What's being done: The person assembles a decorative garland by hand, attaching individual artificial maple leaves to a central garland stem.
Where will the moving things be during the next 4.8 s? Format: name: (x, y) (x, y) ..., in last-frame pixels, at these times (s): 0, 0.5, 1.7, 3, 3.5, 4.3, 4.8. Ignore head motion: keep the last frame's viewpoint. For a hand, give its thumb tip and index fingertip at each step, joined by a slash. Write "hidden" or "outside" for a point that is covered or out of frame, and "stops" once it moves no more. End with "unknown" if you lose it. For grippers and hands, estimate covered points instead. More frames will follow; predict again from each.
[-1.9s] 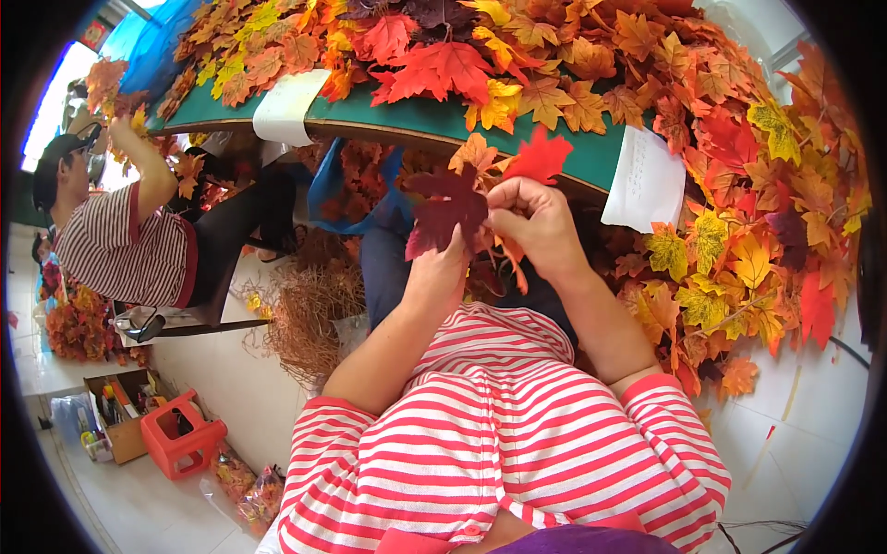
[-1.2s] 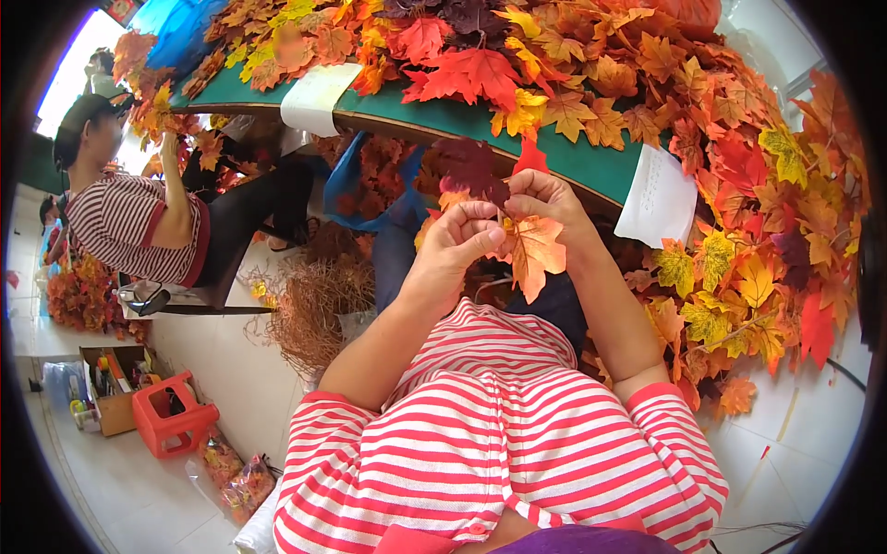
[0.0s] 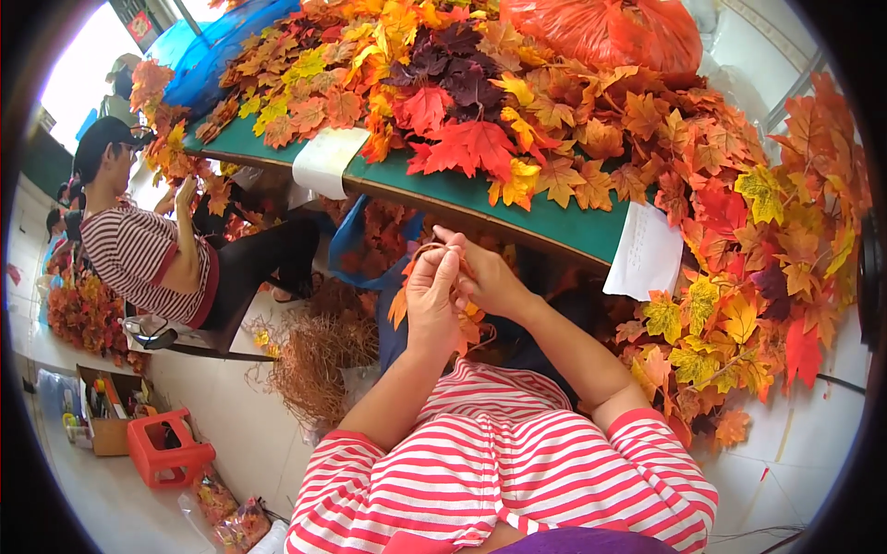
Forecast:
maple leaf garland stem: (443, 288) (442, 246) (443, 238) (508, 287) (504, 278) (510, 273) (514, 278)
pale orange maple leaf: hidden hidden (530, 11) (538, 336) (536, 335) (533, 331) (537, 340)
left hand: (446, 256)/(452, 253) (435, 234)/(441, 236) (431, 231)/(443, 235) (521, 288)/(528, 288) (521, 286)/(522, 285) (526, 292)/(526, 289) (527, 306)/(525, 307)
right hand: (451, 276)/(444, 231) (536, 199)/(534, 177) (538, 28)/(550, 35) (545, 306)/(548, 295) (541, 308)/(549, 304) (543, 303)/(546, 296) (540, 310)/(547, 304)

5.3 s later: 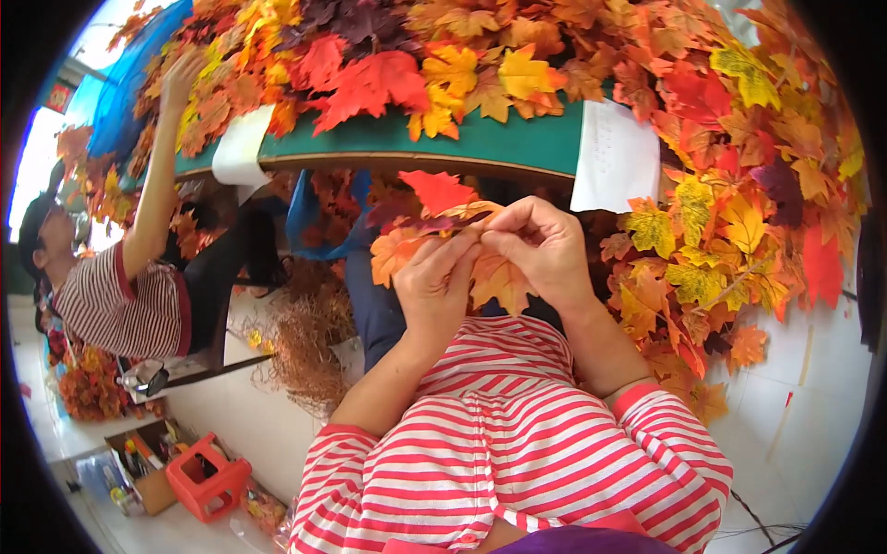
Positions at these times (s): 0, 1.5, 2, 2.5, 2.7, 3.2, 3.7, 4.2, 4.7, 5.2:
maple leaf garland stem: (437, 229) (424, 268) (380, 226) (385, 207) (399, 205) (391, 212) (412, 209) (416, 198) stops
pale orange maple leaf: (500, 278) hidden hidden (371, 185) (397, 181) (392, 190) (415, 191) (420, 184) stops
left hand: (469, 248)/(471, 230) (393, 226)/(398, 209) (363, 219)/(364, 205) (366, 223)/(369, 209) (371, 218)/(376, 199) (376, 218)/(383, 199) (389, 220)/(397, 202) (393, 213)/(402, 198) (397, 210)/(405, 197) unknown
right hand: (490, 235)/(496, 228) (394, 240)/(379, 230) (448, 199)/(431, 179) (566, 38)/(561, 35) (600, 30)/(593, 26) (543, 56)/(542, 40) (478, 92)/(469, 53) (546, 17)/(551, 0) (572, 11)/outside (541, 4)/(541, 0)

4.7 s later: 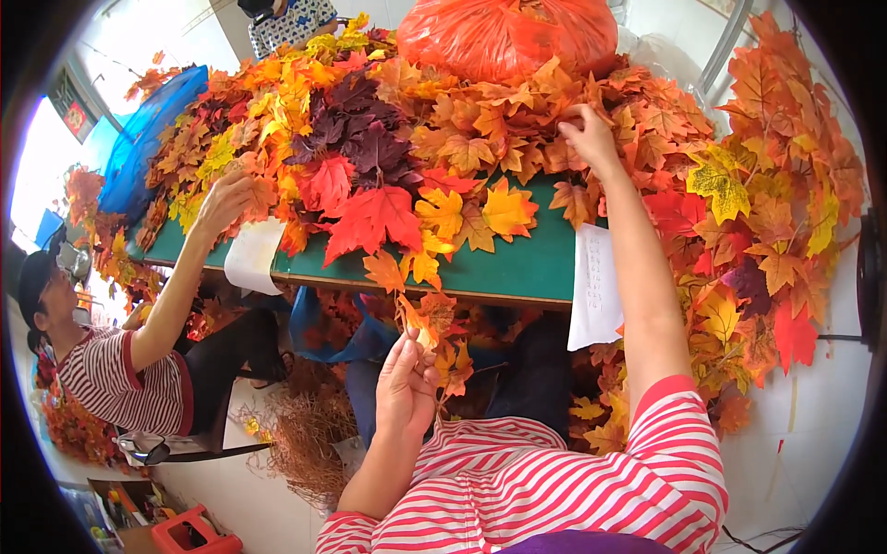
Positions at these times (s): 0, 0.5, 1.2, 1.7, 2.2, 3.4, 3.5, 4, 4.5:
maple leaf garland stem: (425, 330) (426, 332) (426, 336) (431, 348) (432, 350) (417, 349) (416, 344) (401, 347) (396, 357)
pale orange maple leaf: (428, 317) (429, 320) (430, 324) (437, 331) (433, 334) (424, 338) (418, 333) (400, 330) hidden
yellow maple leaf sprig: hidden hidden (522, 82) (535, 203) (524, 213) (477, 42) (473, 62) (420, 124) (432, 385)
right hand: (561, 126)/(563, 112) (532, 119)/(532, 115) (536, 67)/(533, 63) (553, 150)/(558, 147) (560, 220)/(560, 222) (492, 53)/(486, 48) (493, 55)/(489, 49) (485, 151)/(484, 142) (412, 362)/(409, 352)

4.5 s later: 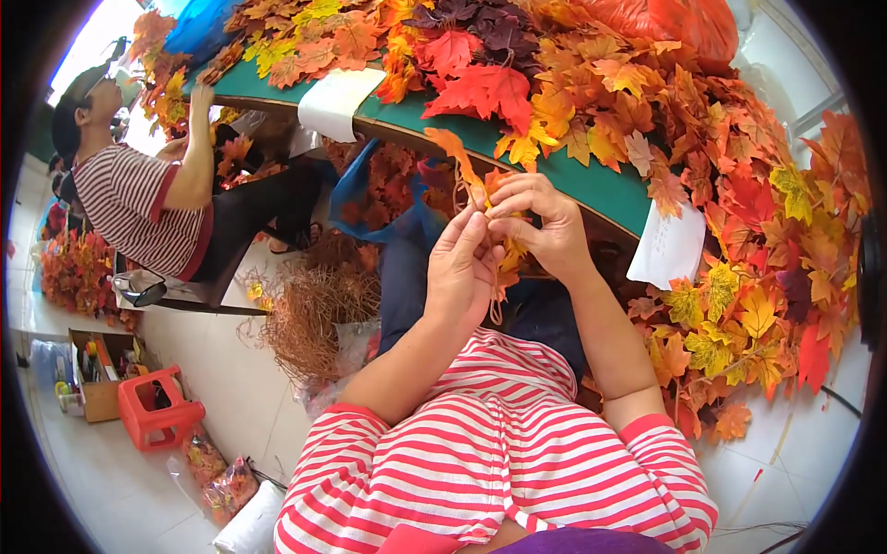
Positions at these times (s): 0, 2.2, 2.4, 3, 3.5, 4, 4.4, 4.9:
maple leaf garland stem: (482, 215) (507, 210) (511, 210) (506, 213) (493, 220) (445, 223) (454, 225) (479, 224)
yellow maple leaf sprig: (510, 253) (528, 268) (521, 269) (539, 257) (520, 250) (485, 222) (488, 217) (508, 225)
golden orange maple leaf sprig: (524, 143) (524, 143) (524, 143) (524, 143) (524, 143) (524, 143) (536, 139) (630, 25)
left hand: (474, 217)/(481, 199) (499, 226)/(510, 218) (502, 225)/(512, 216) (494, 225)/(505, 197) (499, 248)/(501, 240) (431, 230)/(436, 221) (438, 232)/(442, 225) (462, 232)/(465, 227)
right hand: (498, 223)/(501, 211) (519, 239)/(524, 232) (518, 236)/(525, 233) (520, 212)/(518, 216) (506, 216)/(507, 207) (571, 118)/(564, 112) (549, 128)/(552, 120) (672, 40)/(671, 34)

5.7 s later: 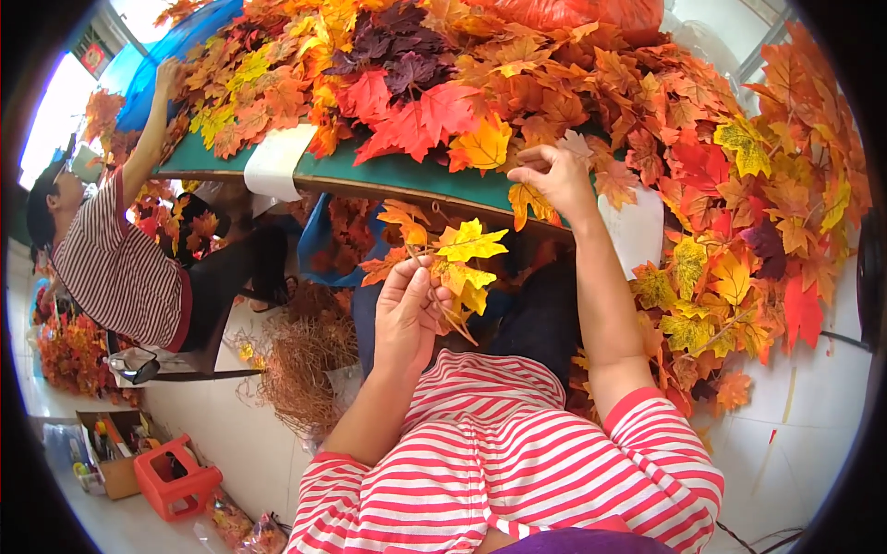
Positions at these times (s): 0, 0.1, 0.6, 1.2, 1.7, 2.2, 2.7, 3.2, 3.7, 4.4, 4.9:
maple leaf garland stem: (434, 263) (436, 262) (451, 261) (446, 277) (442, 266) (441, 264) (446, 263) (452, 268) (453, 264) (433, 265) (446, 261)
yellow maple leaf sprig: (467, 259) (475, 259) (488, 264) (483, 257) (480, 252) (479, 250) (489, 253) (500, 258) (499, 239) (442, 227) (465, 225)
golden orange maple leaf sprig: (509, 169) (497, 167) (527, 158) (442, 325) (461, 326) (461, 325) (465, 325) (473, 331) (480, 316) (448, 269) (458, 272)
left hand: (421, 272)/(425, 261) (426, 273)/(429, 258) (455, 274)/(451, 246) (422, 276)/(423, 268) (433, 279)/(438, 273) (433, 280)/(437, 272) (439, 284)/(444, 278) (446, 290)/(451, 287) (449, 285)/(452, 272) (422, 292)/(425, 287) (422, 288)/(431, 274)
right hand: (515, 171)/(526, 157) (507, 177)/(514, 161) (574, 175)/(576, 177) (438, 297)/(432, 284) (460, 295)/(465, 284) (458, 295)/(464, 286) (459, 292)/(463, 286) (463, 294)/(465, 289) (466, 277)/(469, 273) (496, 250)/(493, 237) (644, 147)/(654, 142)

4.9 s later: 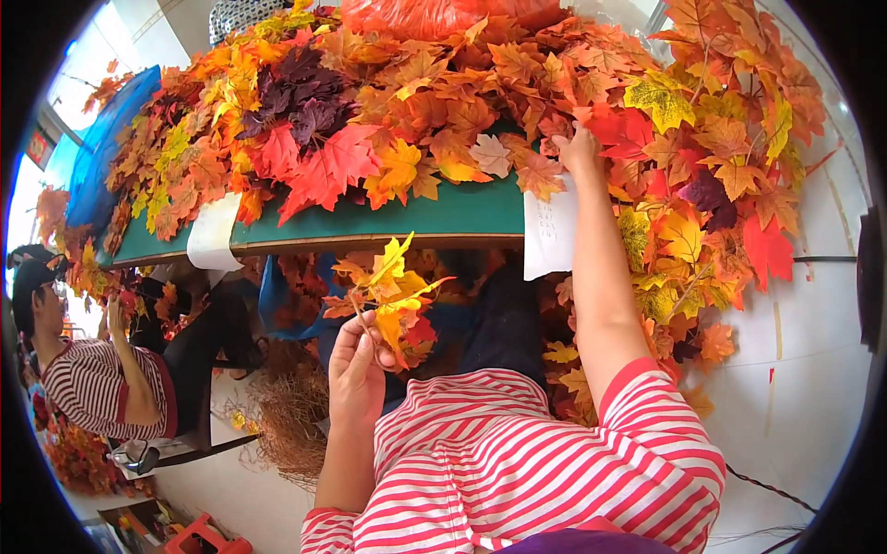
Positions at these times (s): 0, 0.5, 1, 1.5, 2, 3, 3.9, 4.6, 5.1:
maple leaf garland stem: (381, 302) (391, 300) (391, 305) (395, 297) (365, 290) (337, 304) (344, 299) stops
yellow maple leaf sprig: (391, 263) (403, 266) (400, 270) (408, 264) (366, 248) (332, 261) (349, 264) (359, 265) (358, 265)
golden orange maple leaf sprig: (399, 307) (408, 304) (408, 309) (414, 296) (385, 272) (367, 279) (350, 280) stops
red-orange maple leaf: hidden hidden hidden hidden (444, 156) (413, 352) (421, 353) stops
left hand: (365, 334)/(370, 318) (371, 329)/(376, 312) (375, 333)/(380, 317) (380, 325)/(384, 311) (356, 312)/(358, 293) (358, 321)/(357, 312) (368, 321)/(369, 312) (375, 322)/(372, 317) (376, 320)/(375, 312)
right hand: (565, 131)/(574, 122) (570, 131)/(574, 128) (592, 67)/(592, 72) (624, 23)/(622, 26) (447, 133)/(452, 140) (390, 332)/(390, 319) (400, 321)/(399, 311) (401, 321)/(405, 305) (403, 323)/(406, 305)

